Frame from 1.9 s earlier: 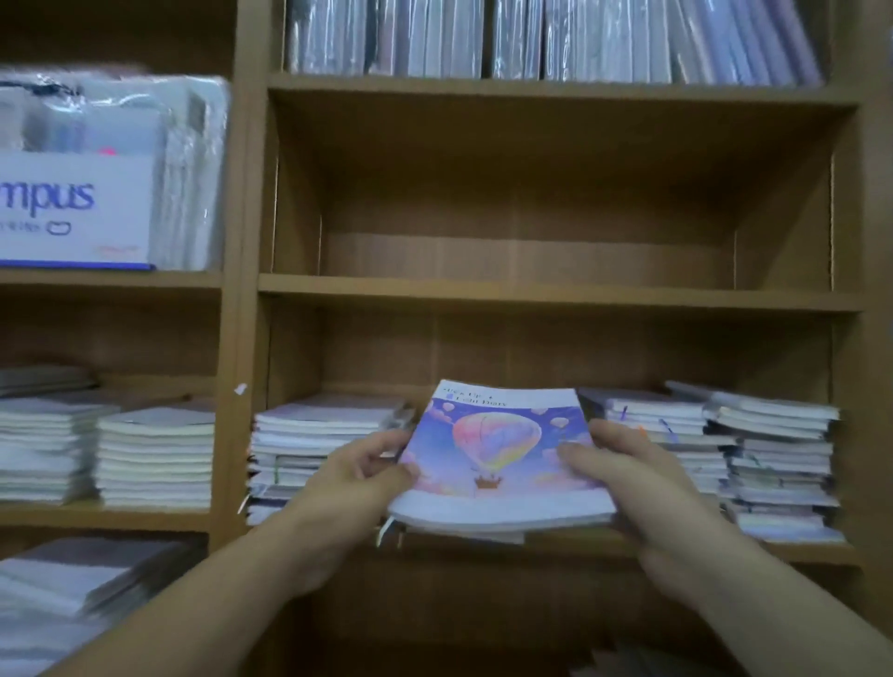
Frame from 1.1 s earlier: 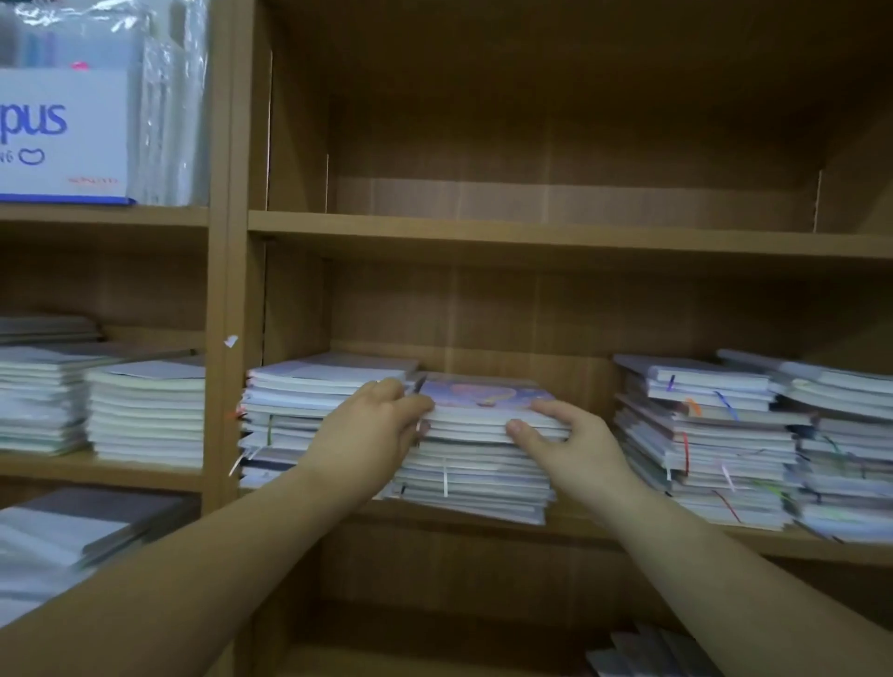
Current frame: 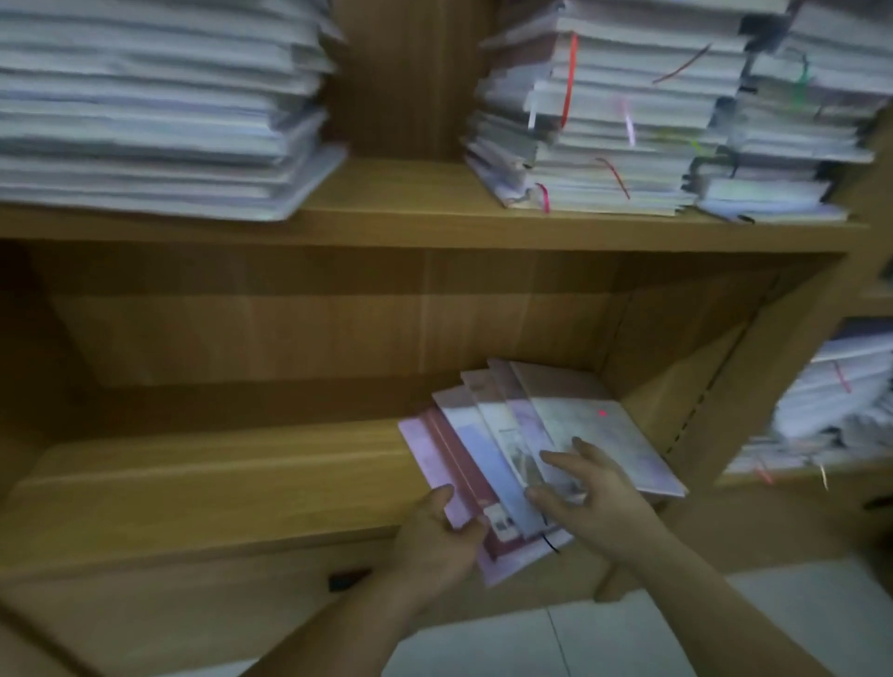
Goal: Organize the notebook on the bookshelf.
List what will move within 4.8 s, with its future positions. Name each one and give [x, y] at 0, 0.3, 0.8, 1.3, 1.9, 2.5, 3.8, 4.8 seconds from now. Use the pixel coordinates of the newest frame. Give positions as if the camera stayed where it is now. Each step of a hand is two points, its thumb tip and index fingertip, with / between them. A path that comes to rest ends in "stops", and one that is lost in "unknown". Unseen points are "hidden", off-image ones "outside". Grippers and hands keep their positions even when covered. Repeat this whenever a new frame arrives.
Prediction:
notebooks with green plaid cover: [565, 436] [569, 428] [537, 445] [542, 443] [553, 438] [534, 457] [524, 490] [552, 523]
notebooks with maroon cover: [458, 482] [459, 470] [409, 469] [392, 466] stops
left hand: [488, 520]/[452, 490] [502, 522]/[468, 478] [373, 494]/[367, 453] [482, 501]/[462, 470] [516, 476]/[496, 470] [489, 475]/[480, 472] [458, 481]/[447, 488] [467, 551]/[474, 474]
right hand: [525, 496]/[536, 459] [510, 513]/[522, 464] [479, 519]/[484, 495] [577, 474]/[613, 464] [576, 481]/[615, 460] [554, 524]/[584, 494] [547, 510]/[577, 497] [597, 545]/[621, 496]

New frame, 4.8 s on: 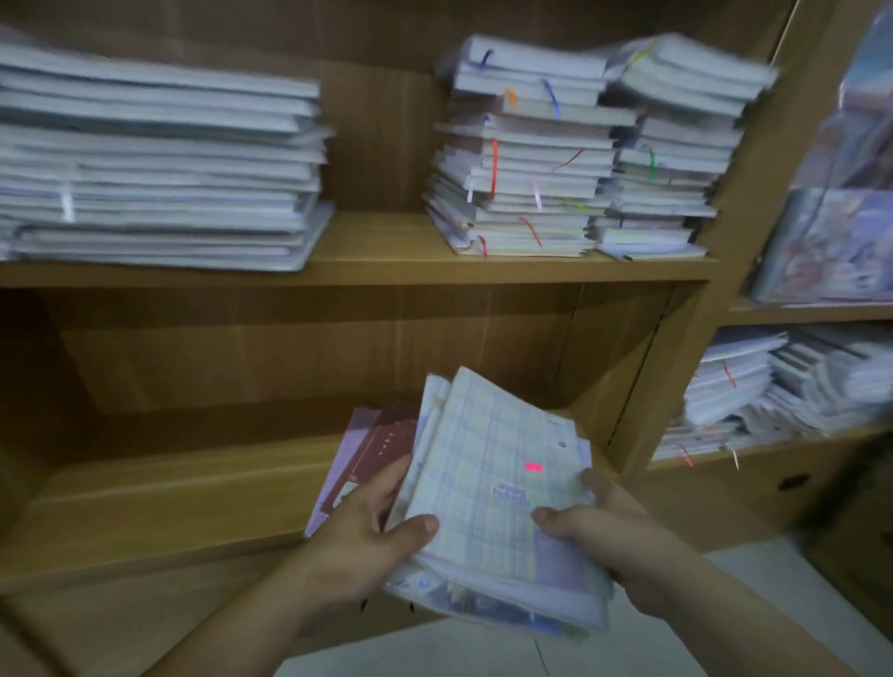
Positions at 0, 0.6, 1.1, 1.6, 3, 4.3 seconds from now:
notebooks with green plaid cover: [505, 496] [327, 505] outside outside [146, 42] [146, 42]
notebooks with maroon cover: [363, 458] [363, 458] [363, 458] hidden [395, 473] [440, 463]
left hand: [436, 513]/[441, 455] outside/[71, 429] unknown
right hand: [537, 505]/[556, 469] [462, 631]/[546, 378] unknown

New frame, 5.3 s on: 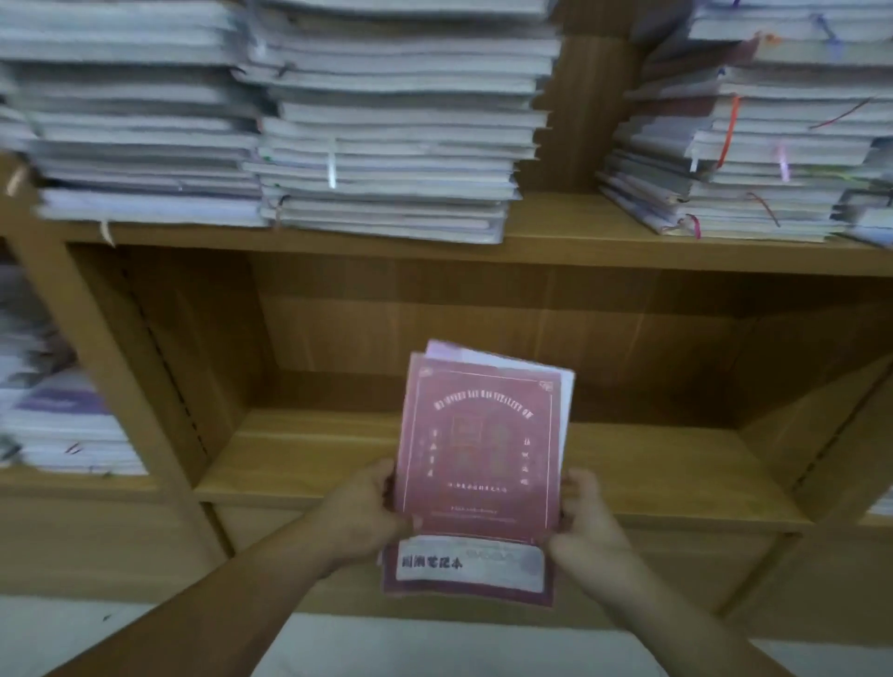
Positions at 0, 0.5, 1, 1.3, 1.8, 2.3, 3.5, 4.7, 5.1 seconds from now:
notebooks with maroon cover: [479, 475] [520, 449] [385, 406] [371, 414] [354, 420] [280, 473] [285, 430] [281, 434] [272, 434]
left hand: [426, 526]/[428, 481] [427, 480]/[425, 454] [317, 418]/[312, 408] [308, 433]/[306, 426] [281, 454]/[288, 458] [197, 482]/[211, 499] [233, 481]/[231, 470] [211, 476]/[217, 467] [189, 485]/[198, 485]
right hand: [526, 540]/[546, 476] [586, 514]/[598, 452] [445, 423]/[445, 393] [427, 434]/[426, 411] [411, 431]/[407, 431] [333, 461]/[323, 476] [292, 495]/[319, 461] [298, 498]/[313, 462] [301, 489]/[313, 464]

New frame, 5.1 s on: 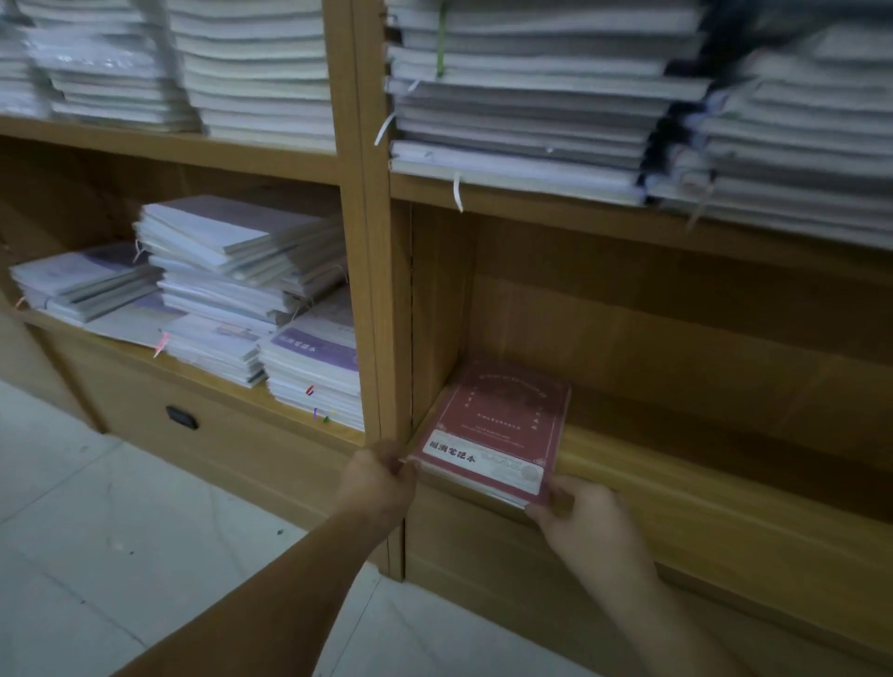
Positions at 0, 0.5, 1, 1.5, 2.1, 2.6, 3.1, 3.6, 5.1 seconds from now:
notebooks with green plaid cover: outside outside outside outside outside [845, 494] [731, 457] [718, 458] [505, 422]
notebooks with maroon cover: [495, 430] [520, 438] [520, 438] [520, 438] [520, 438] [520, 438] [520, 438] [520, 438] hidden
left hand: [412, 459]/[420, 461] [565, 336]/[593, 334] outside outside unknown
right hand: [527, 502]/[535, 476] [760, 300]/[757, 358] outside unknown

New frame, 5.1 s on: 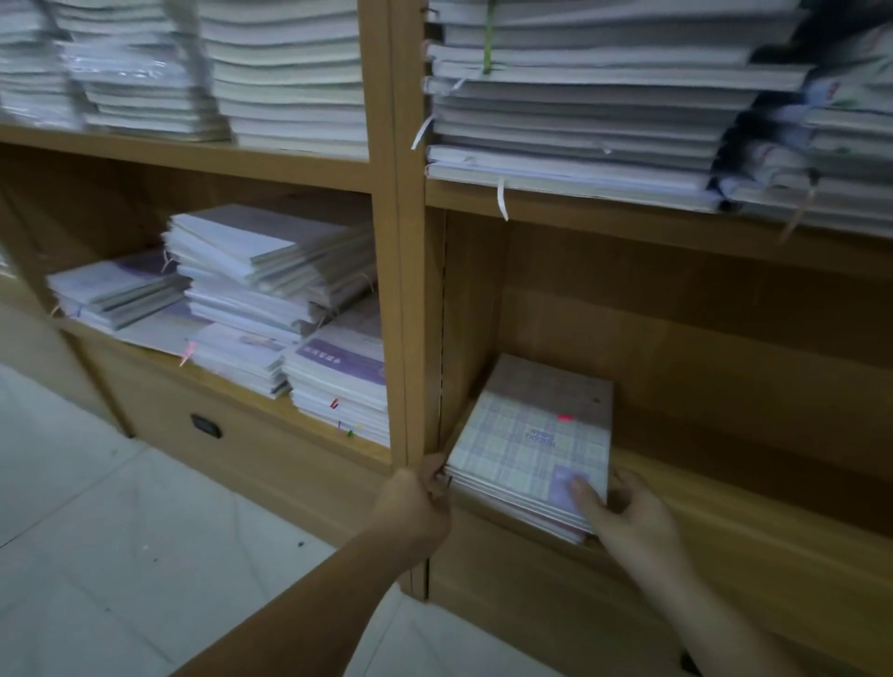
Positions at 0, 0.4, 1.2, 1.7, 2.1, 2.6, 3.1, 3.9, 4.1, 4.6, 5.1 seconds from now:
notebooks with green plaid cover: [537, 442] [525, 437] [523, 440] [527, 441] [524, 441] [525, 442] [525, 442] [583, 443] stops
left hand: [436, 490]/[464, 482] [457, 488]/[472, 453] [448, 482]/[449, 498] [443, 466]/[452, 475] [447, 473]/[450, 477] [443, 480]/[447, 489] [453, 485]/[443, 498] [518, 522]/[508, 497] [616, 481]/[615, 465] unknown
right hand: [569, 486]/[583, 480] [544, 524]/[566, 468] [547, 529]/[564, 477] [557, 519]/[569, 491] [556, 525]/[584, 479] [564, 523]/[588, 484] [556, 538]/[586, 486] [624, 534]/[635, 553] [791, 506]/[804, 545] unknown

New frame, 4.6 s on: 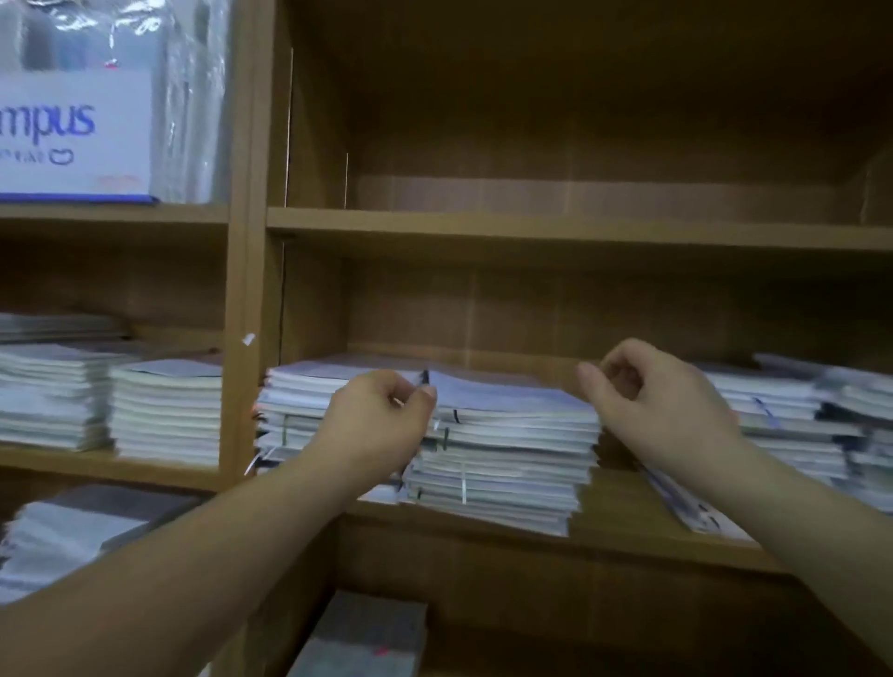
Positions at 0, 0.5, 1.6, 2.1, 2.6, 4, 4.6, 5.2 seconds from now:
notebooks with blue Ncounter Encourage cover: [509, 408] [510, 406] [564, 446] [590, 656] outside outside outside outside
left hand: [433, 385]/[427, 411] [454, 387]/[443, 415] [510, 438]/[500, 440] [519, 653]/[497, 548] outside/[466, 645] outside outside outside
right hand: [578, 367]/[597, 383] [568, 381]/[575, 423] [646, 461]/[637, 466] outside/[666, 591] outside/[597, 667] outside outside outside

